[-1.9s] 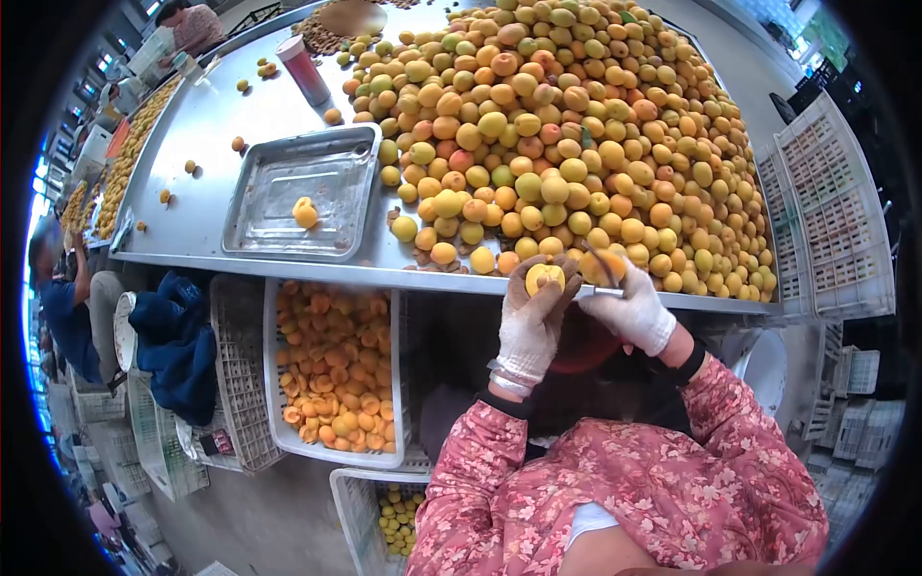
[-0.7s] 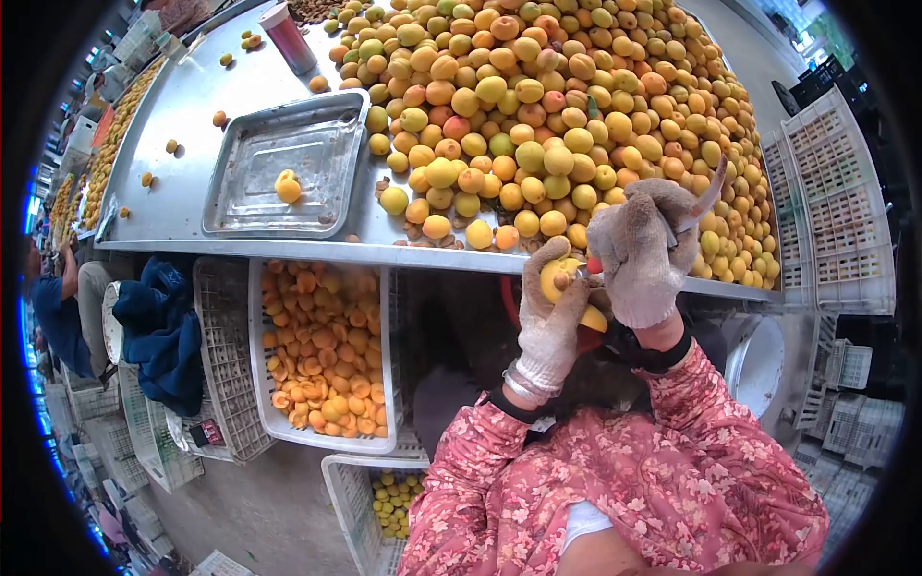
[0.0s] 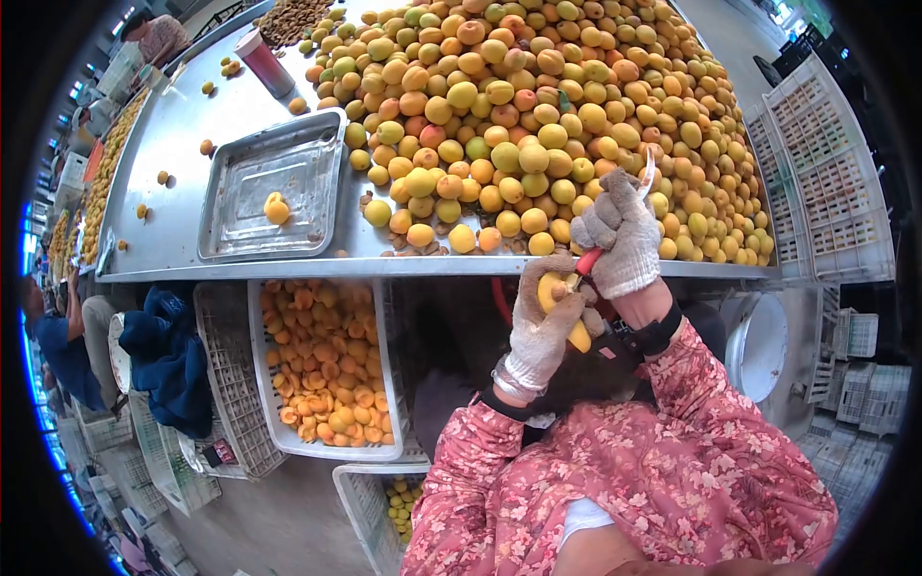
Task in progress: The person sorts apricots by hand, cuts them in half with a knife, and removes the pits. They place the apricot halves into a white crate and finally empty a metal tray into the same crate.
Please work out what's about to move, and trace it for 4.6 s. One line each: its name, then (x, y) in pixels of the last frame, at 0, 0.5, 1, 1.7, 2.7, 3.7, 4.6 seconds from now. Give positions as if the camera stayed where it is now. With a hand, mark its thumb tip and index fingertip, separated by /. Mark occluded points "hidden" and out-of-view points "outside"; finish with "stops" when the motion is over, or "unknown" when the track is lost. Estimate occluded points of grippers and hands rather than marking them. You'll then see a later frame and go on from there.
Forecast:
red-handled knife with curved blade: (622, 220) (599, 238) (662, 214) (644, 212) (624, 237) (628, 229) (593, 240)
yellow apricot, cut in halves: (559, 300) (550, 306) (566, 300) (559, 298) (566, 315) (561, 321) (571, 332)
left hand: (581, 300)/(568, 264) (573, 305)/(564, 265) (582, 289)/(581, 260) (574, 285)/(586, 283) (598, 333)/(593, 301) (587, 317)/(594, 302) (608, 352)/(614, 311)
right hand: (618, 172)/(618, 187) (606, 182)/(609, 208) (645, 180)/(637, 171) (614, 193)/(608, 178) (623, 184)/(610, 198) (608, 198)/(604, 203) (571, 203)/(570, 217)

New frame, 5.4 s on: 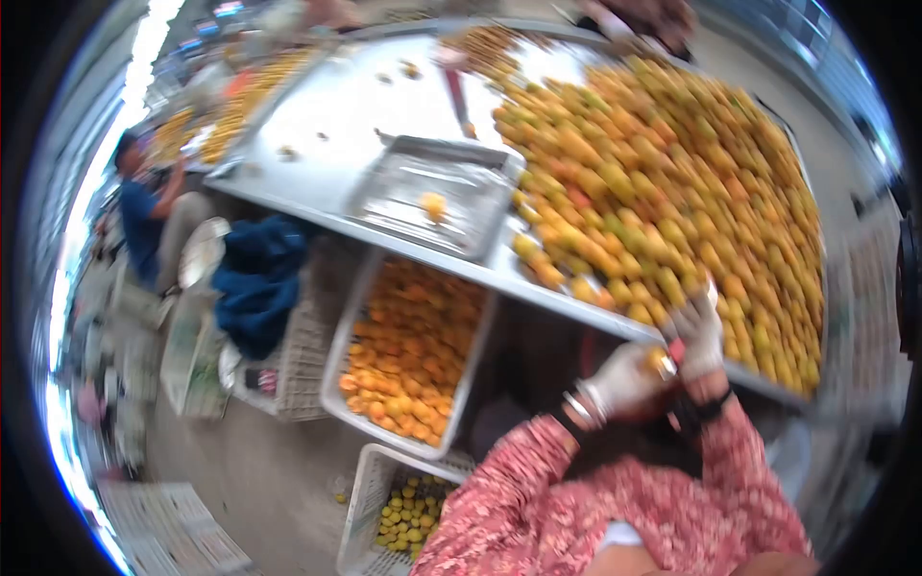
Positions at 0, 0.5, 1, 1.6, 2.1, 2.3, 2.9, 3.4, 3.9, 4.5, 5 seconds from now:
red-handled knife with curved blade: (696, 325) (695, 353) (698, 378) (705, 419) (695, 405) (676, 420) (671, 386) (711, 293) (673, 294) (688, 323) (673, 326)
yellow apricot, cut in halves: (655, 361) (650, 371) (656, 404) (669, 431) (533, 298) (453, 222) (450, 202) stops
whole orange apricot: (549, 276) (549, 276) (549, 276) (549, 276) (549, 276) (549, 276) (566, 275) (674, 296) (658, 305) (655, 310) (652, 313)
left hand: (677, 377)/(677, 363) (677, 378)/(683, 366) (692, 411)/(697, 388) (697, 458)/(706, 421) (546, 268)/(551, 269) (468, 200)/(461, 197) (576, 284)/(551, 274) (674, 294)/(676, 276) (656, 297)/(662, 297) (682, 315)/(684, 319) (645, 301)/(662, 308)
right hand: (683, 305)/(683, 317) (680, 356)/(677, 342) (680, 399)/(676, 388) (685, 443)/(686, 421) (680, 399)/(677, 390) (664, 424)/(657, 419) (662, 398)/(663, 405) (710, 315)/(701, 317) (678, 315)/(673, 316) (680, 339)/(682, 331) (671, 339)/(663, 341)

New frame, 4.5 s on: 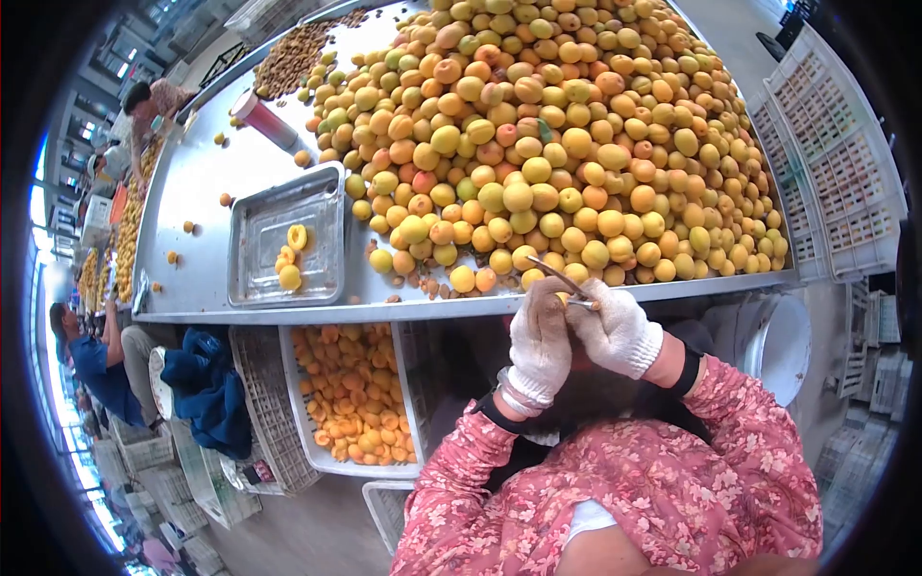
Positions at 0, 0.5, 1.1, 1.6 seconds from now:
red-handled knife with curved blade: (573, 289) (558, 298) (536, 313) (543, 308)
left hand: (551, 296)/(567, 287) (510, 283)/(539, 279) (490, 305)/(539, 284) (508, 308)/(538, 282)
right hand: (568, 316)/(571, 301) (557, 319)/(553, 317) (532, 338)/(538, 325) (538, 335)/(545, 318)

